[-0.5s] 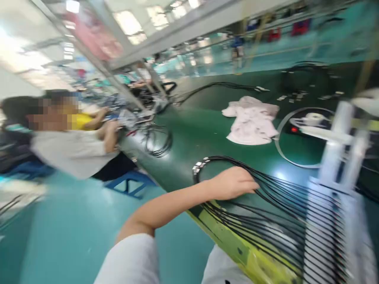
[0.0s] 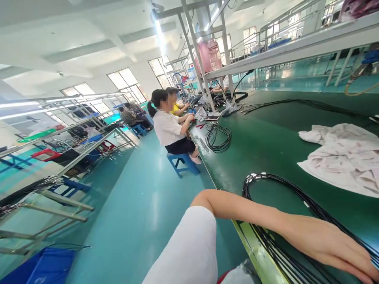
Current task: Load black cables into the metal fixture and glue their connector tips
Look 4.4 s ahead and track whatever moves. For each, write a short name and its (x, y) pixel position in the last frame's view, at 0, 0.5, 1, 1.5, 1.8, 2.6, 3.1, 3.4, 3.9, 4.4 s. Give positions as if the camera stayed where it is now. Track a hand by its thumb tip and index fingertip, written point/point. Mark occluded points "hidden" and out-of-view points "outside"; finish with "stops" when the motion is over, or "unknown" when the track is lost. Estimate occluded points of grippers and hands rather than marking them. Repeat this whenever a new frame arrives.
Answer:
black cable bundle with white labels: (296, 217) (321, 251) (338, 242) (355, 254) (362, 259) (314, 236) (321, 241) stops
single black cable: hidden hidden hidden hidden hidden hidden (302, 181) (318, 185) (291, 158) outside
left hand: (369, 283)/outside outside outside outside outside (336, 223)/(333, 223) (299, 169)/(293, 169) (316, 166)/(311, 164) (277, 127)/(270, 130) outside

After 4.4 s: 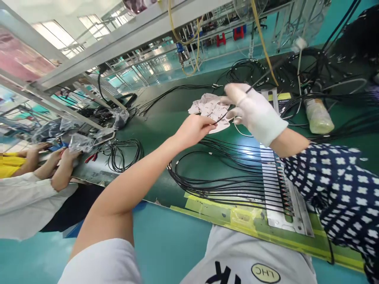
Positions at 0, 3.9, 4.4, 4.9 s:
left hand: (215, 125)/(215, 126) outside (328, 184)/(326, 185) (228, 158)/(230, 146)

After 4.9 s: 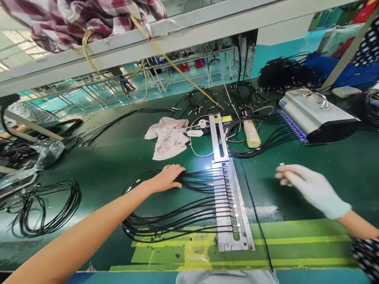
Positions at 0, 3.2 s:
black cable bundle with white labels: (175, 205) (146, 196)
left hand: (183, 186)/(186, 172) (165, 198)/(167, 192)
right hand: (287, 172)/(279, 168) (233, 170)/(232, 162)

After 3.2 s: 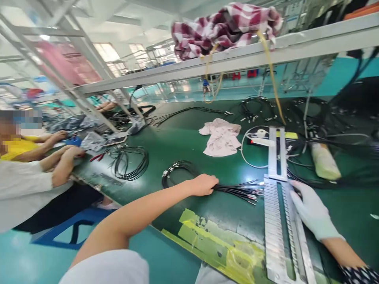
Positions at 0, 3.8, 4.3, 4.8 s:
looped black cable bundle: (129, 163) (158, 196) (234, 206) (223, 200)
left hand: (214, 190)/(216, 186) (179, 175)/(175, 171) (252, 224)/(252, 211) (260, 187)/(254, 190)

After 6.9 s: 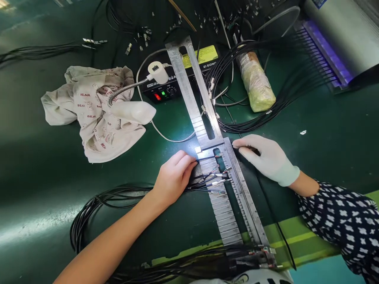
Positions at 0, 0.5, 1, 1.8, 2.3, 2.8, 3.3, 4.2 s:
looped black cable bundle: (142, 233) (145, 233) (149, 231) (154, 242) (149, 247) (151, 248) (152, 238) (155, 250)
left hand: (194, 164)/(197, 163) (193, 164)/(203, 158) (189, 169)/(202, 160) (209, 200)/(215, 192) (225, 185)/(229, 181) (204, 187)/(209, 177) (203, 167)/(210, 163) (207, 220)/(208, 213)
right hand: (242, 149)/(235, 145) (241, 149)/(233, 145) (241, 150)/(233, 146) (242, 152)/(234, 148) (230, 189)/(231, 180) (231, 175)/(232, 175) (238, 153)/(232, 148) (240, 155)/(233, 153)

